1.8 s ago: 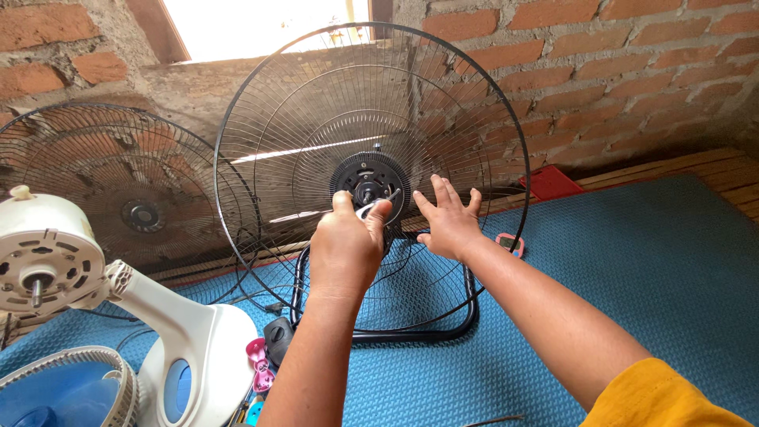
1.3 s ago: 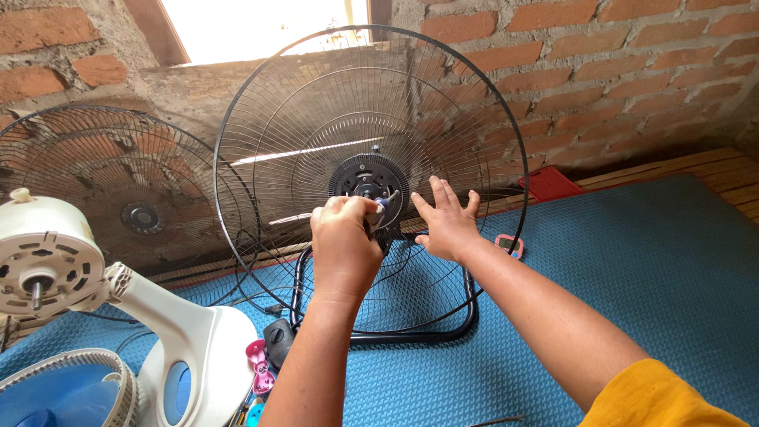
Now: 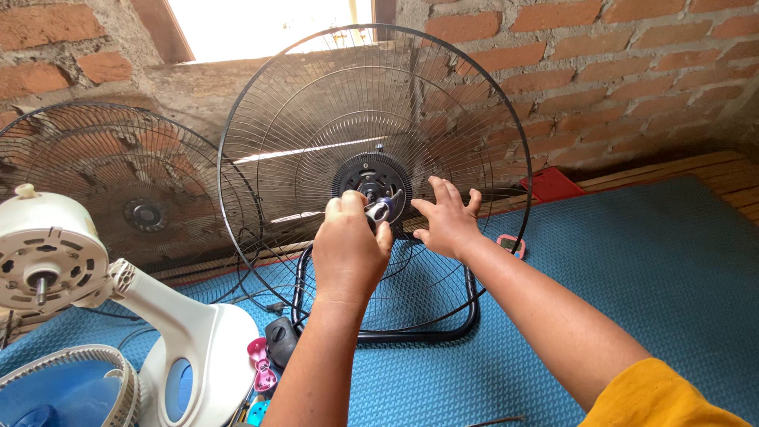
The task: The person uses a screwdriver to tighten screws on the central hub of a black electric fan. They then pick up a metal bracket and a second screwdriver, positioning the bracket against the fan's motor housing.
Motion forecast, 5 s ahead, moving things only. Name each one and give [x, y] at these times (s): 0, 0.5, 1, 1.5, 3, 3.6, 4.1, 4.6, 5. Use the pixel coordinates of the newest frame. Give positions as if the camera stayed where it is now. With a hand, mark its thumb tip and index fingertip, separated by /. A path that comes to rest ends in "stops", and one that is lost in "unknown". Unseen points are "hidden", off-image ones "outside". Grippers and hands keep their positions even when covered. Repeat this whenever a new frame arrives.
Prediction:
blue and white screwdriver: [381, 209] [379, 211] [378, 211] [382, 208] [389, 206] [391, 205] [372, 215] [290, 236] [216, 292]
left hand: [385, 225]/[360, 202] [382, 214]/[341, 203] [370, 226]/[368, 201] [391, 216]/[355, 200] [381, 232]/[389, 210] [400, 219]/[380, 210] [376, 226]/[364, 210] [277, 244]/[274, 237] [240, 297]/[241, 297]
right hand: [416, 236]/[415, 204] [416, 238]/[415, 205] [416, 238]/[415, 206] [417, 238]/[415, 206] [421, 225]/[419, 194] [407, 236]/[400, 213] [399, 229]/[404, 217] [371, 240]/[370, 209] [333, 257]/[332, 217]

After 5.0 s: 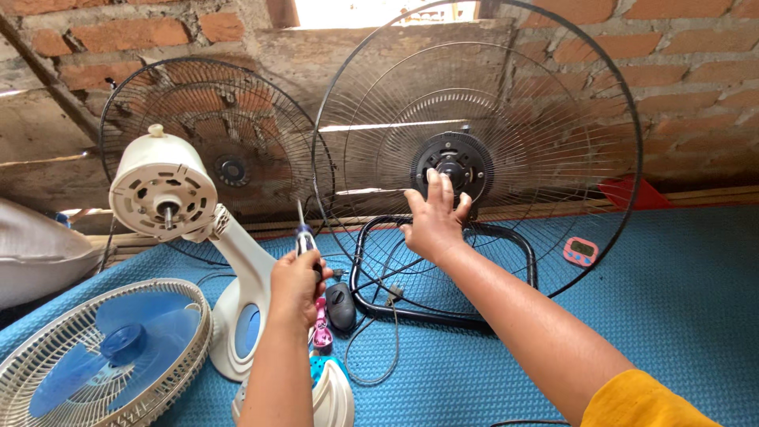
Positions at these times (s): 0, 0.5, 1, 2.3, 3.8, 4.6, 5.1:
blue and white screwdriver: [305, 240] [315, 295] [346, 298] [361, 333] stops
three-armed metal bracket: hidden hidden hidden hidden hidden [317, 320] [341, 289]
left hand: [317, 251]/[317, 251] [326, 308]/[329, 299] [364, 322]/[361, 306] [338, 328]/[322, 298] [304, 358]/[304, 356] [309, 297]/[310, 294] [320, 265]/[322, 261]
right hand: [403, 229]/[408, 190] [358, 286]/[351, 254] [374, 295]/[359, 273] [375, 303]/[363, 269] [335, 342]/[322, 311] [340, 324]/[341, 309] [369, 282]/[362, 282]

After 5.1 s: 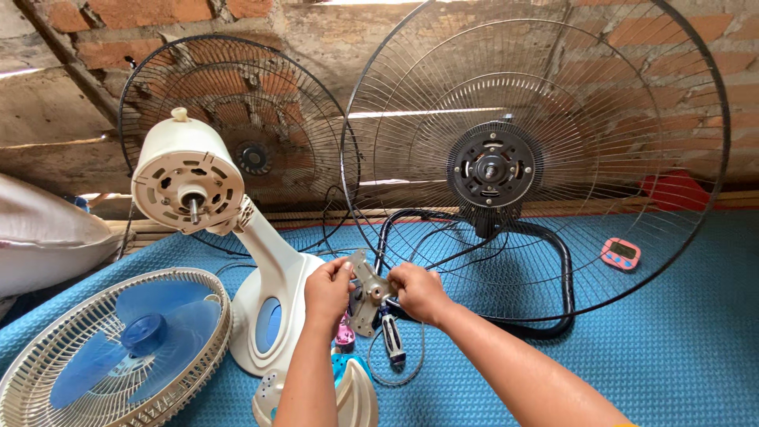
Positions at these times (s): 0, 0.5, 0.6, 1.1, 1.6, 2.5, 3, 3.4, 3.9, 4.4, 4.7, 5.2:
three-armed metal bracket: [370, 292] [406, 277] [408, 269] [414, 253] [430, 245] [455, 244] [438, 226] [436, 231] [455, 216] [462, 200] [470, 191] [473, 183]
left hand: [349, 266]/[350, 262] [370, 269]/[363, 241] [385, 268]/[376, 235] [379, 249]/[383, 252] [405, 249]/[400, 245] [418, 236]/[410, 224] [437, 239]/[432, 226] [442, 237]/[440, 227] [458, 227]/[457, 222] [464, 208]/[425, 197] [459, 193]/[427, 174] [457, 188]/[428, 166]
right hand: [400, 285]/[392, 285] [423, 267]/[420, 275] [424, 270]/[424, 279] [441, 247]/[417, 247] [436, 247]/[426, 244] [457, 254]/[454, 232] [453, 243]/[445, 228] [471, 253]/[460, 233] [465, 243]/[462, 240] [472, 215]/[469, 219] [477, 204]/[478, 208] [480, 194]/[479, 192]

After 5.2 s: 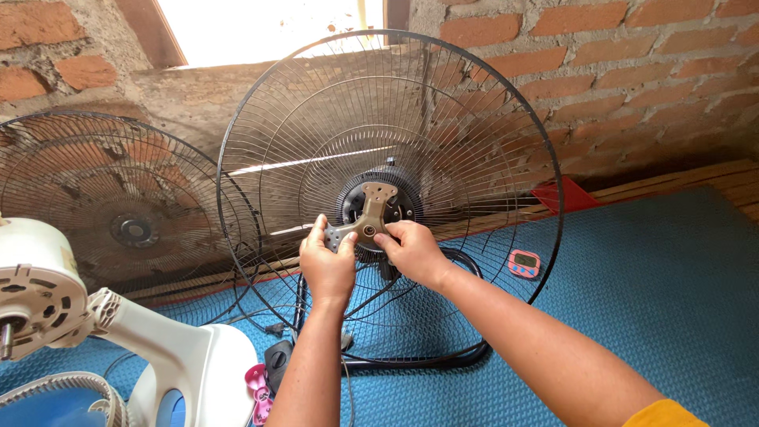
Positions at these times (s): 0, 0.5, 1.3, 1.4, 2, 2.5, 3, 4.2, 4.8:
three-armed metal bracket: [369, 225] [366, 224] [362, 232] [360, 232] [363, 219] [362, 219] [364, 215] [342, 215] [245, 318]
left hand: [353, 234]/[320, 215] [351, 234]/[323, 213] [349, 233]/[348, 228] [347, 234]/[346, 228] [361, 230]/[354, 220] [362, 228]/[355, 228] [365, 227]/[351, 222] [347, 232]/[345, 225] [246, 332]/[246, 322]
right hand: [376, 237]/[377, 233] [372, 237]/[370, 230] [364, 250]/[379, 230] [365, 248]/[381, 231] [372, 232]/[375, 218] [378, 219]/[373, 217] [376, 220]/[371, 210] [355, 228]/[354, 220] [258, 340]/[248, 330]

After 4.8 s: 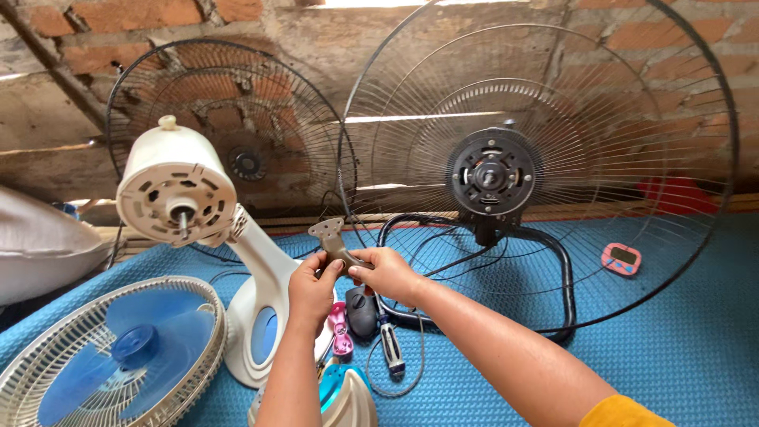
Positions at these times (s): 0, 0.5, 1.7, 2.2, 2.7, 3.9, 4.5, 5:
three-armed metal bracket: [339, 250] [345, 269] [370, 260] [359, 288] [427, 202] [486, 189] stops
yellow and black screwdriver: hidden hidden [271, 216] [332, 229] [394, 202] [438, 220] [439, 215] [443, 220]
left hand: [339, 263]/[337, 255] [312, 355]/[313, 354] [274, 231]/[274, 237] [343, 230]/[338, 255] [405, 206]/[399, 212] [436, 224]/[426, 219] [440, 217]/[431, 217] [440, 230]/[423, 220]
right hand: [350, 271]/[340, 261] [356, 281]/[353, 265] [381, 273]/[368, 263] [362, 302]/[350, 288] [425, 219]/[426, 193] [480, 206]/[484, 180] stops

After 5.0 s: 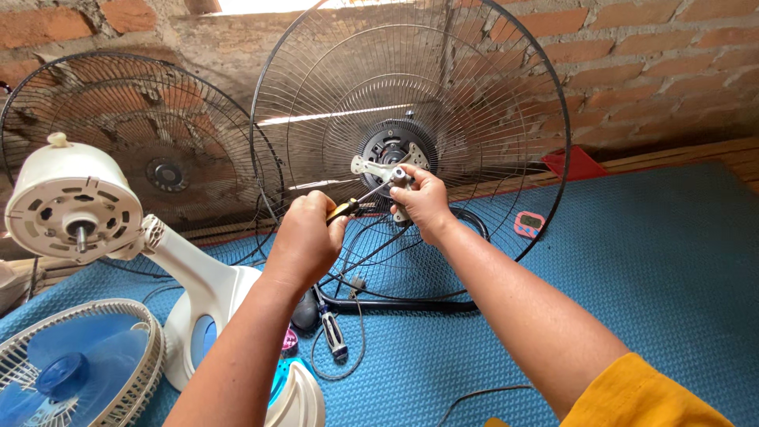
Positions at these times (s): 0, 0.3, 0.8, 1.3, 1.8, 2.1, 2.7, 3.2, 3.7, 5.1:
three-armed metal bracket: [395, 176] [391, 175] [388, 174] [386, 173] [386, 172] [394, 150] [382, 169] [366, 189] [366, 188] [381, 171]
yellow and black screwdriver: [346, 208] [342, 211] [345, 214] [342, 213] [284, 197] [320, 195] [345, 180] [346, 191] [349, 192] [358, 175]
left hand: [343, 217]/[329, 210] [331, 210]/[327, 211] [336, 211]/[334, 225] [338, 214]/[334, 230] [314, 201]/[299, 228] [343, 198]/[341, 210] [363, 186]/[356, 172] [369, 191]/[364, 183] [369, 196]/[368, 192] [369, 183]/[359, 167]
right hand: [391, 191]/[393, 168] [388, 193]/[391, 167] [383, 192]/[386, 164] [385, 191]/[387, 163] [379, 202]/[395, 172] [403, 177]/[400, 165] [393, 188]/[389, 190] [380, 197]/[380, 192] [383, 202]/[380, 184] [388, 184]/[393, 162]

